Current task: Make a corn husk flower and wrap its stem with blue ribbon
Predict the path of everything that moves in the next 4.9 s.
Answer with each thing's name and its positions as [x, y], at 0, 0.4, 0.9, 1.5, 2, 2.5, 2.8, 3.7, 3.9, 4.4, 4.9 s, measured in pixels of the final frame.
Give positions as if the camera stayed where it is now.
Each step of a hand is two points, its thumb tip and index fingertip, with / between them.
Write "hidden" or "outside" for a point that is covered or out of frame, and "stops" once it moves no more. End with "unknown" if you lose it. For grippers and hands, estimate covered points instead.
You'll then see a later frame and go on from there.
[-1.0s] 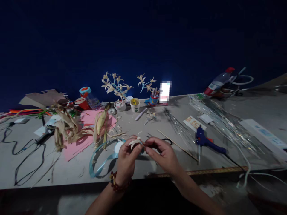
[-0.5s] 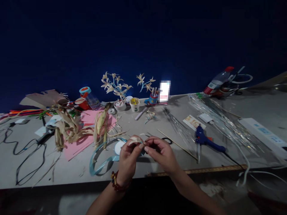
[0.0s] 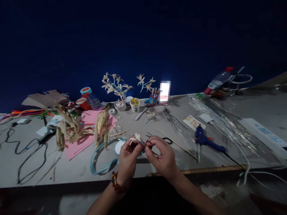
corn husk flower on a stick stem: [138, 139] [137, 139] [135, 137] [134, 137] [130, 137] [132, 142] [132, 142] [138, 144] [137, 147] [138, 147] [140, 143]
light blue ribbon: [104, 161] [104, 160] [104, 153] [104, 156] [137, 173] [145, 160] [143, 161] [148, 153] [148, 154] [146, 172] [145, 163]
left hand: [142, 144]/[140, 145] [140, 143]/[138, 144] [139, 141]/[136, 143] [138, 140]/[133, 142] [135, 140]/[133, 140] [136, 142]/[136, 143] [136, 142]/[135, 143] [142, 147]/[142, 149] [143, 151]/[142, 152] [144, 152]/[144, 152] [144, 146]/[141, 146]
right hand: [148, 146]/[148, 149] [147, 147]/[145, 146] [146, 145]/[143, 143] [143, 149]/[145, 150] [143, 155]/[141, 149] [146, 160]/[151, 146] [151, 154]/[144, 144] [152, 145]/[153, 153] [149, 146]/[149, 151] [143, 149]/[144, 153] [151, 152]/[150, 154]

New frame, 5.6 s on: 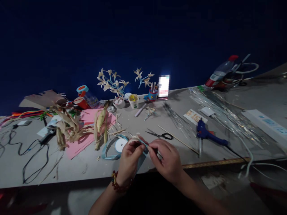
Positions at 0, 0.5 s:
light blue ribbon: [141, 159] [137, 167]

